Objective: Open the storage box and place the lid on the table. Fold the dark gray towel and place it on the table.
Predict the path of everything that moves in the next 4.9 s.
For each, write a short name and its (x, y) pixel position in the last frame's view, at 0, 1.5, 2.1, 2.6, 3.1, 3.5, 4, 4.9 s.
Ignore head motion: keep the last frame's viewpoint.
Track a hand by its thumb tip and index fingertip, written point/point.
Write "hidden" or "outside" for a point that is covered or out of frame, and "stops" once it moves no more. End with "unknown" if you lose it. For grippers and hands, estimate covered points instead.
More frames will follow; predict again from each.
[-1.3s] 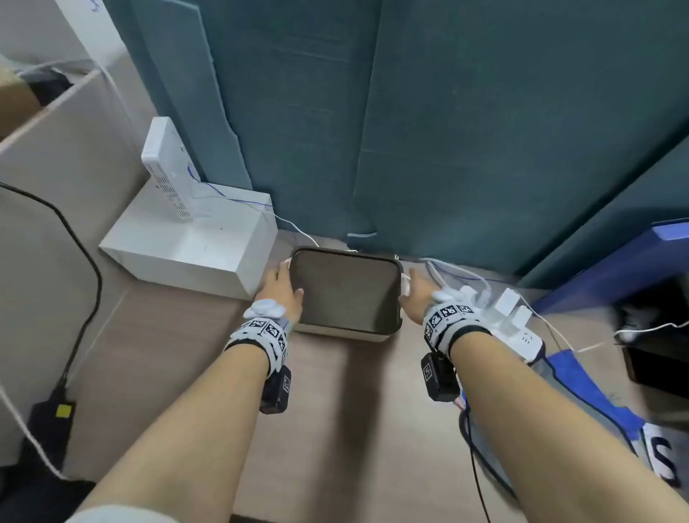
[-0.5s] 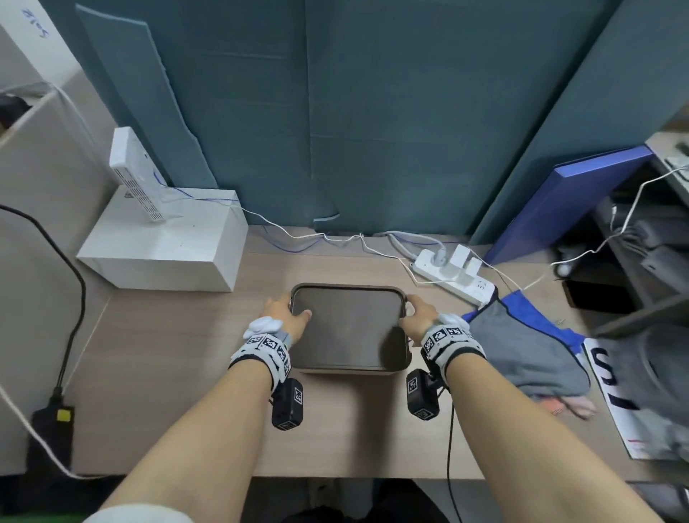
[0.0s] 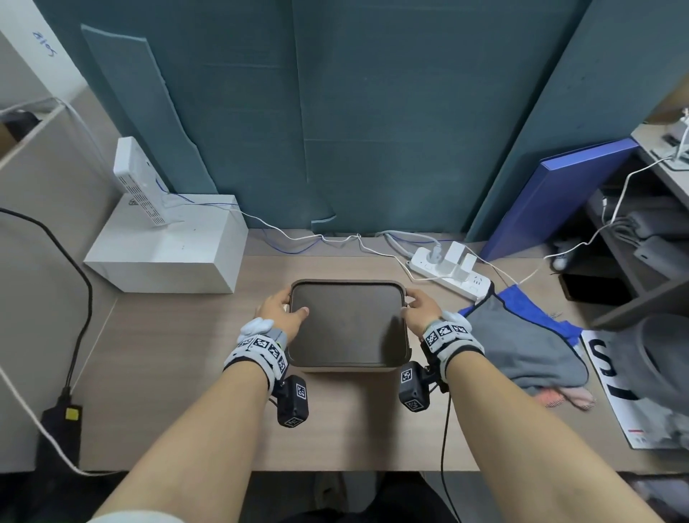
dark brown box lid: (348, 324) (349, 317) (351, 266) (317, 277) (288, 276) (290, 297) (328, 328) (335, 357)
cream storage box: (348, 369) (335, 388) (335, 388) (342, 355) (373, 331) (410, 334) (404, 309) (330, 305)
left hand: (308, 309)/(297, 288) (296, 281)/(294, 275) (279, 291)/(296, 268) (271, 295)/(260, 272) (248, 298)/(234, 282) (252, 320)/(236, 306) (294, 328)/(281, 317) (269, 303)/(289, 311)
right hand: (406, 315)/(404, 297) (412, 284)/(410, 293) (407, 274)/(408, 267) (403, 315)/(418, 305) (443, 318)/(447, 316) (481, 329)/(482, 320) (474, 321)/(474, 315) (402, 326)/(391, 308)

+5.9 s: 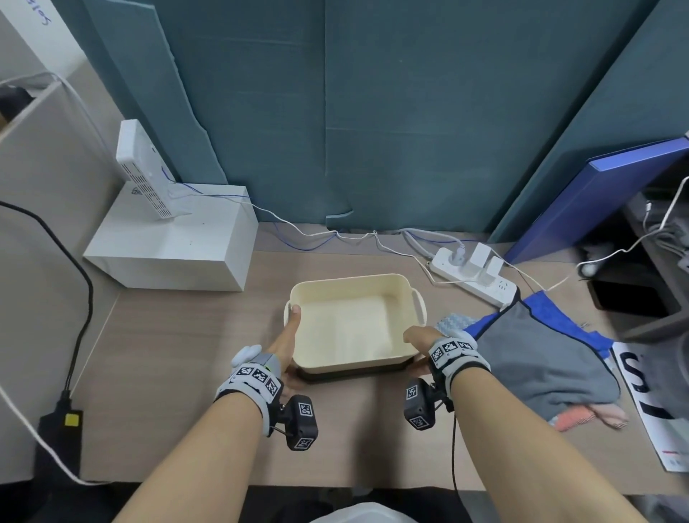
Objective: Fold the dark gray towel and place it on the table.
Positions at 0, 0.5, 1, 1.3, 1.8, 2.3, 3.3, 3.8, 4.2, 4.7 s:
dark brown box lid: (353, 373) (346, 326) stops
cream storage box: (354, 322) (351, 278) stops
dark gray towel with blue reverse: (544, 360) (544, 360) (544, 360) (536, 360) (558, 363) (521, 359) (534, 372) (527, 372) (537, 354) (505, 345)
left hand: (300, 308)/(298, 350) (296, 285)/(299, 300) (357, 340)/(350, 357) (451, 372)/(438, 364) (486, 369)/(487, 364) (448, 314)/(464, 323) (569, 335)/(521, 315) (499, 318)/(497, 314) (506, 318)/(490, 316) (468, 310)/(465, 310)
right hand: (404, 338)/(414, 344) (387, 307)/(391, 311) (429, 334)/(438, 324) (505, 369)/(491, 347) (515, 365)/(489, 339) (525, 319)/(540, 313) (529, 282)/(521, 285) (519, 299)/(519, 301) (498, 292)/(523, 296) (513, 289)/(516, 289)

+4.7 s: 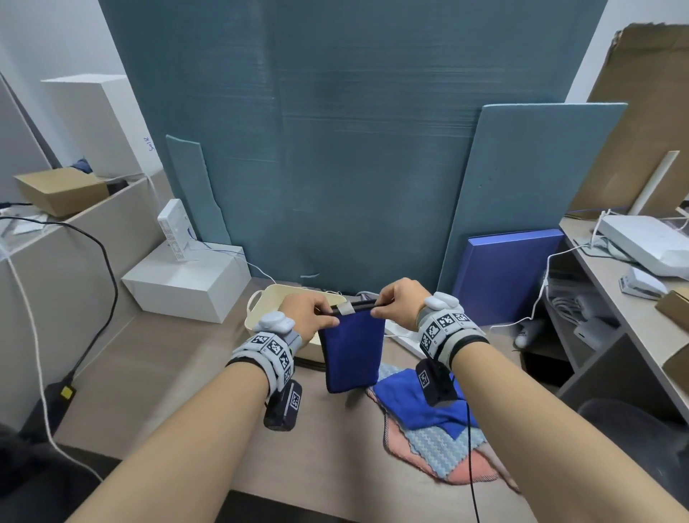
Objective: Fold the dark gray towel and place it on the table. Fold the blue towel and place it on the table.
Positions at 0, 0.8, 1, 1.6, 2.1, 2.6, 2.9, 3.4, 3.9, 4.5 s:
dark gray towel with blue reverse: (351, 346) (307, 368) (300, 410) (317, 404) (323, 405) (289, 418) (250, 410) (212, 410) stops
blue towel: (420, 401) (420, 401) (420, 401) (420, 401) (420, 401) (420, 401) (420, 401) (420, 401) (420, 401) (453, 384)
left hand: (338, 324)/(329, 320) (293, 371)/(305, 350) (284, 437)/(290, 425) (309, 384)/(309, 377) (309, 396)/(324, 371) (292, 413)/(285, 404) (240, 408)/(237, 400) (201, 414)/(191, 397) (279, 391)/(279, 377) (392, 408)/(399, 398)
right hand: (375, 314)/(378, 314) (350, 373)/(359, 366) (341, 448)/(348, 434) (346, 397)/(351, 397) (341, 407)/(362, 400) (299, 423)/(308, 406) (282, 422)/(289, 415) (232, 433)/(255, 413) (319, 410)/(332, 400) (406, 419)/(430, 413)

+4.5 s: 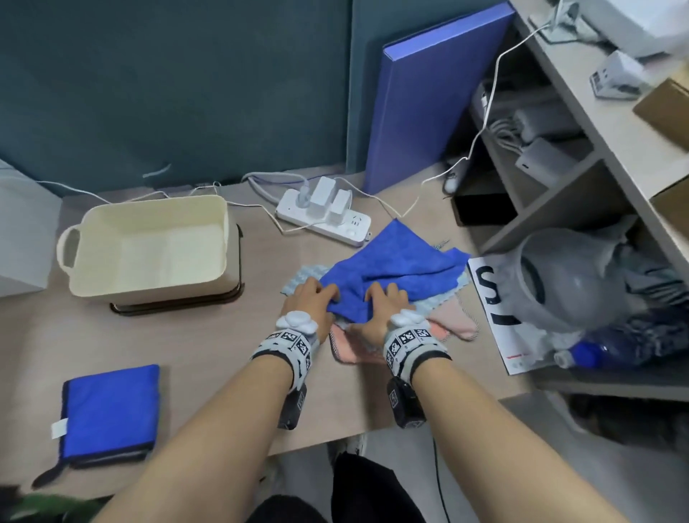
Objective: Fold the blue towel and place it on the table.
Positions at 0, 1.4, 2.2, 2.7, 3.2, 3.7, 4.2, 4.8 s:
blue towel: (392, 270) (273, 309) (240, 302) (233, 318) (248, 273) (286, 268) (304, 249) (283, 260)
left hand: (329, 317)/(335, 302) (244, 363)/(209, 330) (177, 317)/(153, 317) (176, 319)/(148, 296) (171, 330)/(170, 317) (195, 315)/(187, 299) (249, 304)/(246, 306) (170, 297)/(166, 300)
right hand: (348, 325)/(372, 306) (280, 275)/(238, 273) (252, 308)/(278, 302) (176, 317)/(170, 276) (193, 247)/(124, 267) (270, 231)/(198, 252) (275, 228)/(214, 241) (360, 240)/(334, 240)

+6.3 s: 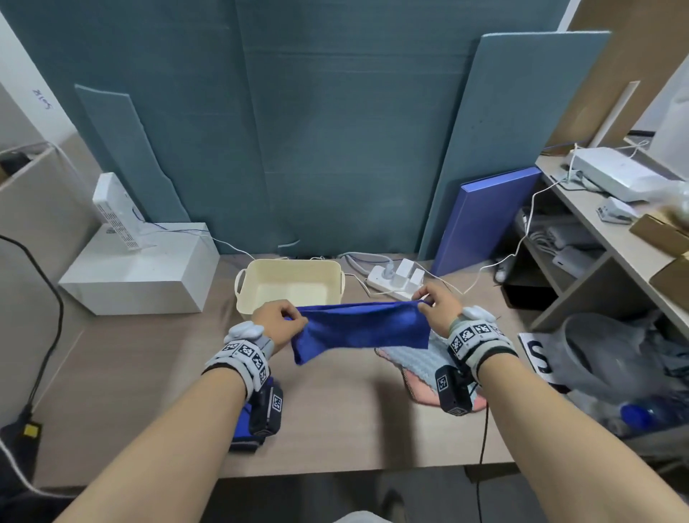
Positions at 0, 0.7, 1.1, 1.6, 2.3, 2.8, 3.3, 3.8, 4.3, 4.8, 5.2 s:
blue towel: (361, 327) (361, 326) (361, 326) (360, 363) (359, 352) (365, 394) (363, 386) (365, 384) (350, 362) (342, 340) (343, 338)
left hand: (301, 322)/(299, 324) (298, 318)/(294, 317) (297, 307)/(282, 308) (351, 330)/(356, 338) (287, 335)/(295, 335) (284, 407)/(294, 403) (315, 370)/(310, 359) (340, 369)/(352, 368) (351, 353)/(348, 355) (323, 340)/(318, 332) (318, 330)/(320, 328)
right hand: (422, 307)/(415, 303) (435, 309)/(420, 312) (437, 327)/(433, 324) (376, 326)/(372, 319) (419, 337)/(419, 342) (436, 410)/(426, 412) (404, 371)/(411, 363) (383, 366)/(374, 362) (372, 363)/(363, 357) (371, 342)/(373, 340) (381, 327)/(375, 323)

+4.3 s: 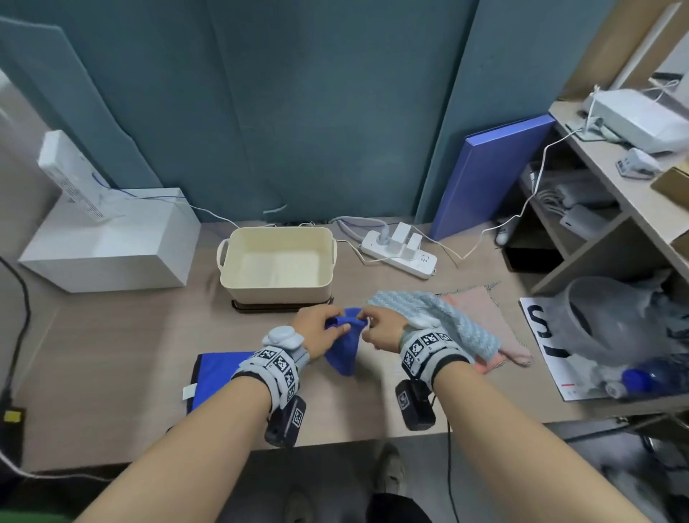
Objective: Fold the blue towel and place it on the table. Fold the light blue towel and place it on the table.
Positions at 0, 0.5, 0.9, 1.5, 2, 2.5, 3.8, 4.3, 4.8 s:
blue towel: (344, 341) (335, 318) (336, 316) (332, 355) (310, 380) (298, 385) (353, 400) stops
light blue textured towel: (439, 316) (439, 316) (439, 316) (439, 316) (439, 316) (439, 316) (454, 327) (472, 294) (471, 288)
left hand: (346, 327)/(342, 329) (315, 315)/(310, 306) (310, 305)/(311, 302) (307, 374)/(308, 368) (284, 409)/(286, 407) (286, 408)/(283, 409) (445, 306)/(439, 303) (413, 262)/(432, 261) (449, 273)/(434, 275)
right hand: (368, 337)/(359, 331) (367, 315)/(369, 312) (377, 298)/(371, 296) (377, 366)/(360, 360) (342, 403)/(329, 400) (336, 403)/(323, 396) (445, 307)/(447, 306) (479, 239)/(471, 229) (480, 238)/(471, 225)

